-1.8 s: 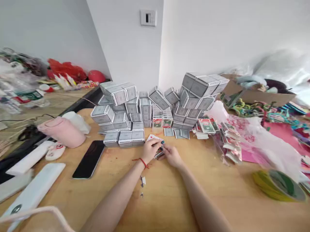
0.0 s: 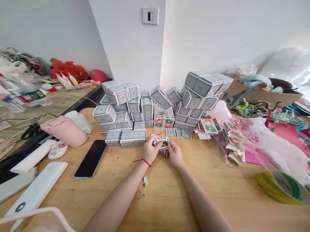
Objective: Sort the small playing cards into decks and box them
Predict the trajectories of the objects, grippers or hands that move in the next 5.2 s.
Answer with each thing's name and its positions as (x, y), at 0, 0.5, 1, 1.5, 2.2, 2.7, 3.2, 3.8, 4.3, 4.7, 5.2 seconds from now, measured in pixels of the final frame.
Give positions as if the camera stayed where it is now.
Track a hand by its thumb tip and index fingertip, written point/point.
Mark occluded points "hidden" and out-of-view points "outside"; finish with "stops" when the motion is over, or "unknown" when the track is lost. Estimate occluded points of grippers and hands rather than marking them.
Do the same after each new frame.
folded grey-backed playing cards: (162, 142) (164, 143) (163, 143) (163, 147) stops
left hand: (162, 143)/(161, 139) (163, 143)/(161, 141) (159, 140)/(158, 141) (160, 142)/(162, 143) (162, 143)/(165, 144) (161, 143)/(164, 144) (161, 142)/(163, 144) (160, 142)/(161, 141) (158, 142)/(161, 142) (158, 144)/(161, 146) (157, 144)/(162, 143)

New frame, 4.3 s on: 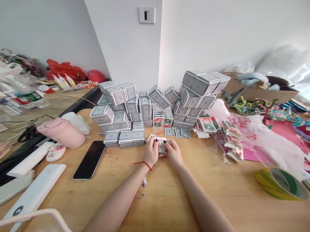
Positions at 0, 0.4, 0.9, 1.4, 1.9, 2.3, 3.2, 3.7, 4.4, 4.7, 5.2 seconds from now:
right hand: (166, 142)/(165, 142) (165, 143)/(165, 143) (165, 144)/(164, 145) (164, 146)/(163, 146) (164, 146)/(164, 147) (167, 146)/(165, 146) (164, 144)/(165, 145) (164, 145)/(164, 146) (162, 147)/(161, 147) stops

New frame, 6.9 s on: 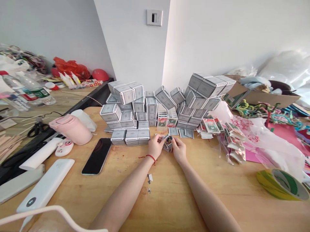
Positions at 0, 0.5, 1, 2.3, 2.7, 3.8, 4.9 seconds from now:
left hand: (166, 139)/(165, 139) (164, 138)/(163, 142) (167, 143)/(172, 143) (171, 146)/(169, 144) (170, 145)/(166, 132) (170, 147)/(169, 134) (168, 147)/(171, 135)
right hand: (173, 139)/(169, 139) (172, 139)/(168, 138) (171, 140)/(169, 140) (173, 139)/(173, 134) (174, 139)/(169, 133) (173, 138)/(171, 134) (171, 141)/(170, 136)

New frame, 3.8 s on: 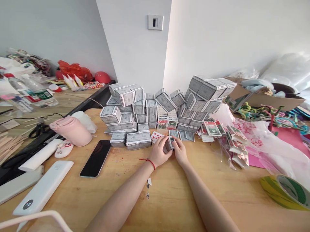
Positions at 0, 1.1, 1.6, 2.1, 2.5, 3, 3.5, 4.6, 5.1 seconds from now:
left hand: (170, 150)/(170, 137) (168, 150)/(171, 137) (169, 152)/(172, 137) (170, 152)/(171, 138) (170, 151)/(170, 138) (170, 153)/(172, 140) (172, 154)/(175, 141) (167, 143)/(169, 137) (170, 147)/(169, 136)
right hand: (173, 141)/(171, 137) (171, 144)/(170, 138) (171, 143)/(171, 137) (171, 143)/(170, 139) (171, 143)/(168, 139) (171, 145)/(170, 138) (172, 146)/(170, 140) (166, 148)/(174, 136) (173, 143)/(173, 136)

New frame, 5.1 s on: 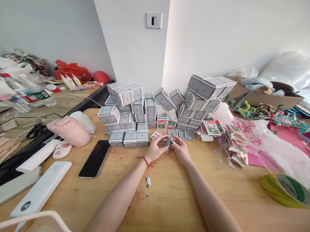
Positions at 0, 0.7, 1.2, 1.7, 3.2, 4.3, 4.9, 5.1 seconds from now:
right hand: (172, 142)/(172, 135) (175, 143)/(172, 133) (173, 142)/(171, 134) (171, 142)/(168, 148) stops

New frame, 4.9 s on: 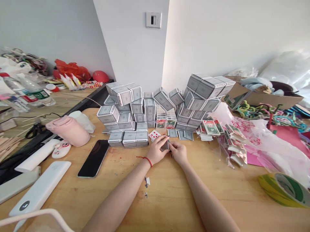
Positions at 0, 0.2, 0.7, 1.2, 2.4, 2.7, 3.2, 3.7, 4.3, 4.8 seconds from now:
folded grey-backed playing cards: (166, 144) (167, 144) (166, 147) (167, 146) (165, 148) (164, 148) (165, 148) (173, 141) stops
red diamonds playing card: (155, 135) (155, 135) (155, 135) (155, 135) (155, 135) (155, 135) (155, 135) (155, 135) (155, 138) (163, 143)
left hand: (169, 150)/(170, 137) (168, 148)/(169, 137) (171, 154)/(172, 138) (166, 144)/(164, 145) (164, 142)/(160, 149) (163, 140)/(162, 149) (162, 140)/(160, 150) (175, 156)/(175, 144) (167, 149)/(169, 143) (166, 148)/(167, 143)
right hand: (169, 143)/(167, 146) (170, 143)/(166, 146) (169, 144)/(167, 143) (170, 141)/(169, 146) (167, 143)/(168, 154) (167, 143)/(168, 153) (169, 143)/(170, 153) (181, 138)/(178, 142) (182, 141)/(181, 138) (178, 142)/(178, 139)

